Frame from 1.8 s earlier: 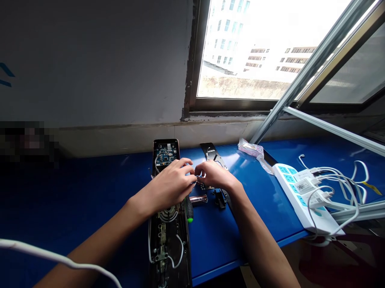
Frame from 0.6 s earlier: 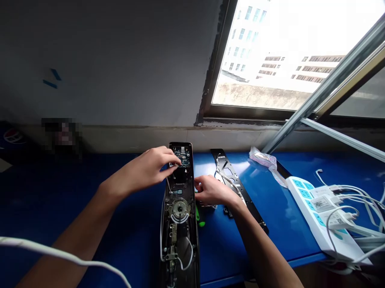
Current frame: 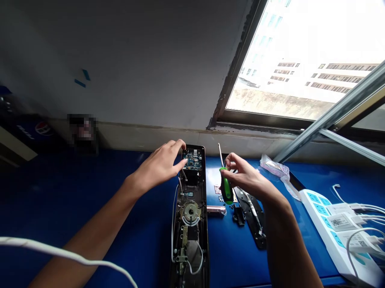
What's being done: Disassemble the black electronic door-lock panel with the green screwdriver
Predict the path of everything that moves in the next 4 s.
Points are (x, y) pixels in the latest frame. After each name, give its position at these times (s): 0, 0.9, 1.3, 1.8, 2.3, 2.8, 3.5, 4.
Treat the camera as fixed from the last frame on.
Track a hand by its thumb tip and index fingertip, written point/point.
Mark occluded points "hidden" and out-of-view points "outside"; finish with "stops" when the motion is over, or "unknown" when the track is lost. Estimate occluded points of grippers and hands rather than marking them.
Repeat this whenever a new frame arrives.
green and black screwdriver: (226, 182) (232, 140) (226, 143) (227, 146) (226, 146) (229, 147) (228, 149) (231, 149)
left hand: (187, 161)/(187, 151) (182, 166)/(186, 157) (184, 171)/(187, 158) (183, 172)/(188, 160) (196, 181)/(202, 166) (197, 188)/(203, 169) stops
right hand: (219, 171)/(227, 168) (224, 140)/(233, 119) (218, 145)/(222, 124) (219, 146)/(224, 124) (219, 148)/(220, 126) (218, 147)/(222, 127) (216, 144)/(222, 131) (218, 145)/(222, 131)

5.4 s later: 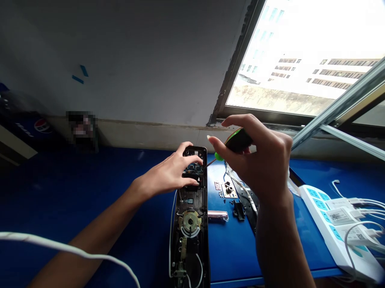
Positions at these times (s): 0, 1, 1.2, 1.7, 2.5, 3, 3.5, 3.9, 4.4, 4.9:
green and black screwdriver: (232, 146) (227, 149) (232, 147) (229, 147) (229, 146) (229, 145) (250, 139) (267, 149) (272, 157) (271, 154)
left hand: (200, 183)/(203, 165) (199, 184)/(202, 165) (198, 183)/(202, 166) (198, 184)/(203, 163) (200, 178)/(201, 158) (197, 168)/(204, 164) (205, 173)/(207, 169) (218, 178)/(218, 182) unknown
right hand: (218, 140)/(220, 129) (221, 151)/(216, 140) (226, 146)/(220, 132) (221, 150)/(215, 125) (219, 148)/(217, 124) (224, 148)/(218, 123) (239, 146)/(247, 120) (263, 154)/(256, 129) (268, 160)/(259, 141) (267, 158)/(259, 140)

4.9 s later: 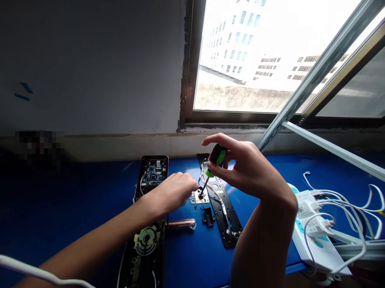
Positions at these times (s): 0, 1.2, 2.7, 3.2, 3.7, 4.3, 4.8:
green and black screwdriver: (214, 162) (135, 147) (111, 161) (122, 163) (124, 158) stops
right hand: (211, 166)/(202, 148) (138, 158)/(123, 128) (114, 170)/(88, 146) (121, 168)/(108, 153) (129, 164)/(102, 138) (127, 164)/(103, 144) (127, 169)/(107, 143)

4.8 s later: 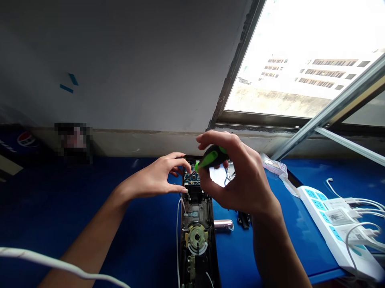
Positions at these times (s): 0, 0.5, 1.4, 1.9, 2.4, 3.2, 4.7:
green and black screwdriver: (209, 160) (214, 160) (273, 164) (281, 171) (287, 174) (284, 175) (232, 137)
right hand: (202, 170)/(198, 143) (209, 162)/(204, 142) (264, 167)/(258, 146) (273, 173)/(263, 154) (281, 176)/(269, 157) (282, 178)/(268, 158) (225, 143)/(229, 120)

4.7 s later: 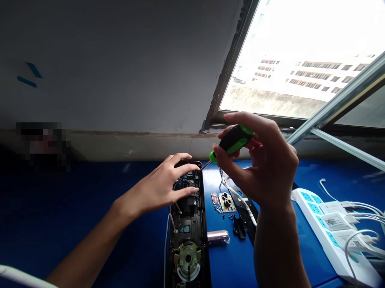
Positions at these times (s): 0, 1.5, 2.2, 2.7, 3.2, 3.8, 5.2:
green and black screwdriver: (229, 144) (228, 151) (231, 151) (236, 153) (235, 151) (235, 150) (238, 147)
right hand: (220, 150)/(225, 123) (217, 151)/(219, 134) (215, 152)/(221, 138) (219, 153)/(231, 123) (223, 154)/(227, 128) (220, 153)/(227, 134) (230, 157)/(235, 132)

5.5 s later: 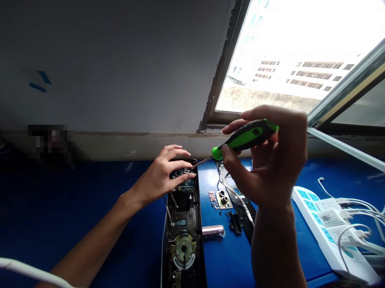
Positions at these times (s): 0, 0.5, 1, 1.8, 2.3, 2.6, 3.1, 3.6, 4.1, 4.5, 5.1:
green and black screwdriver: (238, 142) (244, 146) (259, 172) (277, 176) (261, 174) (236, 155) (188, 140) (180, 141) (182, 145) (178, 144) (184, 147)
left hand: (193, 176)/(193, 169) (195, 180)/(200, 180) (219, 189)/(218, 197) (218, 196)/(220, 204) (217, 193)/(218, 193) (187, 171)/(193, 166) (167, 167)/(178, 164) (165, 169)/(175, 167) (169, 167)/(176, 158) (170, 168)/(177, 157) (172, 174)/(179, 160)
right hand: (225, 150)/(243, 127) (234, 159)/(240, 128) (255, 178)/(243, 155) (275, 185)/(261, 162) (256, 183)/(246, 158) (226, 164)/(235, 125) (184, 148)/(183, 121) (177, 148)/(173, 123) (173, 149)/(171, 125) (171, 150)/(167, 125) (180, 152)/(174, 123)

